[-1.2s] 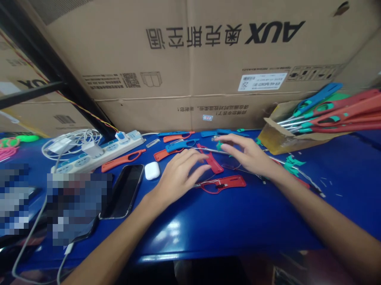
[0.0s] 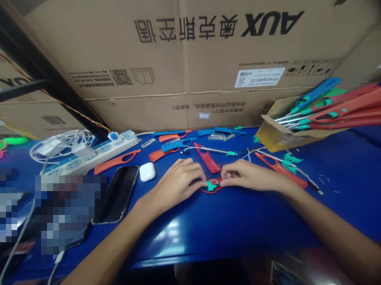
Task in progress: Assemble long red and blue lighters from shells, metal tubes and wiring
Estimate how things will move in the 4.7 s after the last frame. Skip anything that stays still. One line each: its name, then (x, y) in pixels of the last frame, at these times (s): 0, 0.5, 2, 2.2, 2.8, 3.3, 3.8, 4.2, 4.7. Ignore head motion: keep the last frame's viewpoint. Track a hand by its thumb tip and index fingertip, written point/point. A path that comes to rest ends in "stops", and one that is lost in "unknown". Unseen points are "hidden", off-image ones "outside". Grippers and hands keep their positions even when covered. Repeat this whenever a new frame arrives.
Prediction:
left hand: (207, 184)/(205, 183) (208, 183)/(203, 184) (203, 181)/(198, 184) (205, 180)/(199, 182) (207, 181)/(202, 183) (207, 183)/(202, 184) (209, 189)/(213, 187) (204, 197)/(204, 180) (202, 183)/(200, 183)
right hand: (220, 185)/(228, 186) (221, 185)/(224, 187) (216, 183)/(221, 186) (216, 183)/(221, 186) (217, 182)/(222, 185) (216, 179)/(224, 183) (215, 180)/(224, 183) (213, 182)/(227, 184) (210, 186)/(224, 187)

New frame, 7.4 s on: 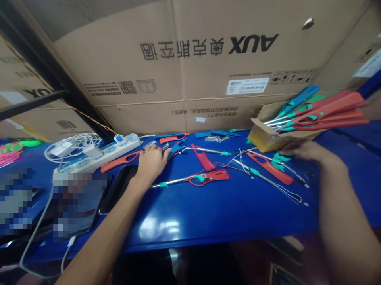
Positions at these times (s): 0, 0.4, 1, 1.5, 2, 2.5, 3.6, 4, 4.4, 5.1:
small clear fuel tank: hidden hidden hidden (191, 156) (204, 166) stops
left hand: (169, 149)/(164, 154) (172, 154)/(169, 150) (173, 155)/(167, 155) (191, 158)/(192, 157) (203, 171)/(210, 169) (199, 167)/(204, 166) (204, 170)/(211, 159) (205, 170)/(211, 160) (205, 170)/(214, 160) (202, 169)/(212, 156)
right hand: (280, 152)/(281, 153) (280, 153)/(281, 155) (243, 151)/(244, 151) (215, 159)/(214, 160) (209, 165)/(209, 167) (211, 160)/(213, 162) (210, 163)/(211, 169) (210, 165)/(211, 169) (210, 165)/(212, 170) (214, 160)/(208, 157)

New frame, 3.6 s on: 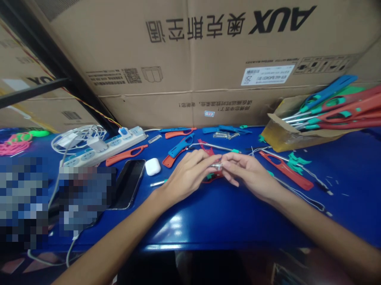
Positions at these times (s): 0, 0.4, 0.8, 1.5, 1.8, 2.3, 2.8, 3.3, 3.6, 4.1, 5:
red lighter shell with metal tube: (217, 176) (217, 176) (217, 176) (217, 176) (217, 175) (217, 174) (208, 189) (207, 191) (212, 190) (214, 185) (215, 186)
green lighter trigger: (209, 176) (209, 176) (209, 176) (209, 176) (209, 175) (210, 175) (200, 190) (200, 192) (204, 190) (207, 186) (209, 187)
small clear fuel tank: (217, 166) (217, 166) (217, 166) (216, 164) (224, 167) (231, 171) (218, 187) (218, 188) (217, 184) (220, 176) (220, 176)
left hand: (214, 170)/(223, 158) (215, 170)/(223, 159) (216, 170)/(226, 159) (212, 168)/(224, 155) (218, 169)/(231, 157) (209, 166)/(206, 168) (199, 179)/(200, 179) (199, 177)/(199, 179) (206, 175)/(207, 177) (210, 172)/(213, 176) (210, 177)/(212, 181)
right hand: (222, 162)/(222, 168) (222, 164)/(222, 169) (222, 165)/(223, 171) (226, 159)/(219, 156) (214, 173)/(212, 177) (228, 181)/(229, 177) (218, 200)/(221, 194) (217, 197)/(221, 193) (218, 190)/(220, 187) (220, 183)/(222, 181) (220, 183)/(222, 181)

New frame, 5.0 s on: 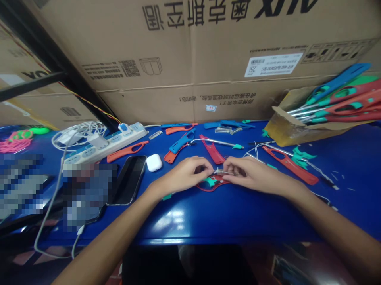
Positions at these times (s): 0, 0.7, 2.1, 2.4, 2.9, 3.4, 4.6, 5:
red lighter shell with metal tube: (217, 181) (217, 183) (216, 184) (216, 184) (218, 184) (217, 186) (216, 188) (216, 189)
small clear fuel tank: (222, 172) (222, 172) (222, 175) (224, 176) (225, 177) (226, 180) hidden hidden
left hand: (212, 172)/(214, 176) (212, 173)/(214, 177) (192, 190)/(193, 188) (191, 190)/(195, 184) (191, 191)/(197, 184) (190, 191)/(196, 185) (190, 190)/(194, 184) (193, 193)/(200, 184)
right hand: (223, 178)/(225, 176) (224, 178)/(225, 177) (221, 180)/(222, 179) (224, 181)/(221, 179) (230, 180)/(221, 176) (229, 185)/(220, 181) (234, 185)/(214, 185) (228, 190)/(214, 185)

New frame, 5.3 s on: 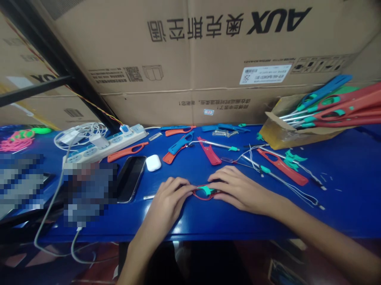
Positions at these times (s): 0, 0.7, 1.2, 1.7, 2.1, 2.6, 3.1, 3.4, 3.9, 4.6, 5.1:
red lighter shell with metal tube: (213, 192) (211, 188) (219, 183) (219, 183) (219, 183) (219, 183) (215, 188) (217, 188) (219, 186) (216, 188) (216, 189)
red lighter cover shell: (210, 153) (210, 153) (211, 155) (215, 143) (220, 156) (218, 169) (217, 181) (218, 180) (219, 174) (217, 179) (216, 182)
left hand: (190, 193)/(199, 189) (198, 197)/(199, 186) (196, 187)/(197, 173) (195, 148)/(196, 141) (203, 168)/(208, 159) (196, 179)/(199, 169) (192, 190)/(192, 180) (195, 191)/(192, 178) (202, 194)/(203, 186) (202, 194)/(201, 189) (196, 192)/(191, 184)
right hand: (216, 197)/(206, 189) (214, 194)/(206, 184) (218, 169)/(215, 160) (229, 146)/(223, 143) (235, 150)/(226, 145) (236, 174)/(226, 161) (232, 182)/(223, 171) (232, 181)/(224, 171) (233, 178)/(225, 169) (232, 182)/(223, 172) (231, 184)/(222, 174)

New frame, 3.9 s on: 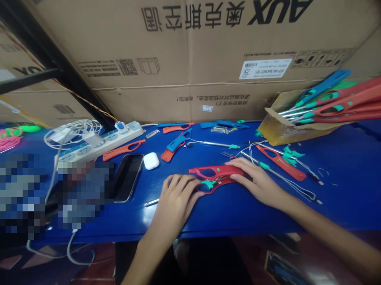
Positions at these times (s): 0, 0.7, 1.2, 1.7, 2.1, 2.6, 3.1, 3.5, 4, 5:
red lighter cover shell: (218, 171) (216, 177) (216, 179) (214, 182) stops
left hand: (202, 191)/(202, 184) (201, 191)/(201, 187) (196, 189)/(191, 182) (188, 190)/(191, 183) (188, 190)/(190, 183) (190, 189)/(193, 183) stops
right hand: (232, 175)/(225, 166) (232, 179)/(223, 169) (231, 181)/(222, 171) (229, 184)/(220, 173) (228, 185)/(218, 172) (228, 186)/(219, 174) (232, 187)/(226, 171) (232, 186)/(227, 174) (232, 187)/(227, 174) (231, 189)/(228, 179)

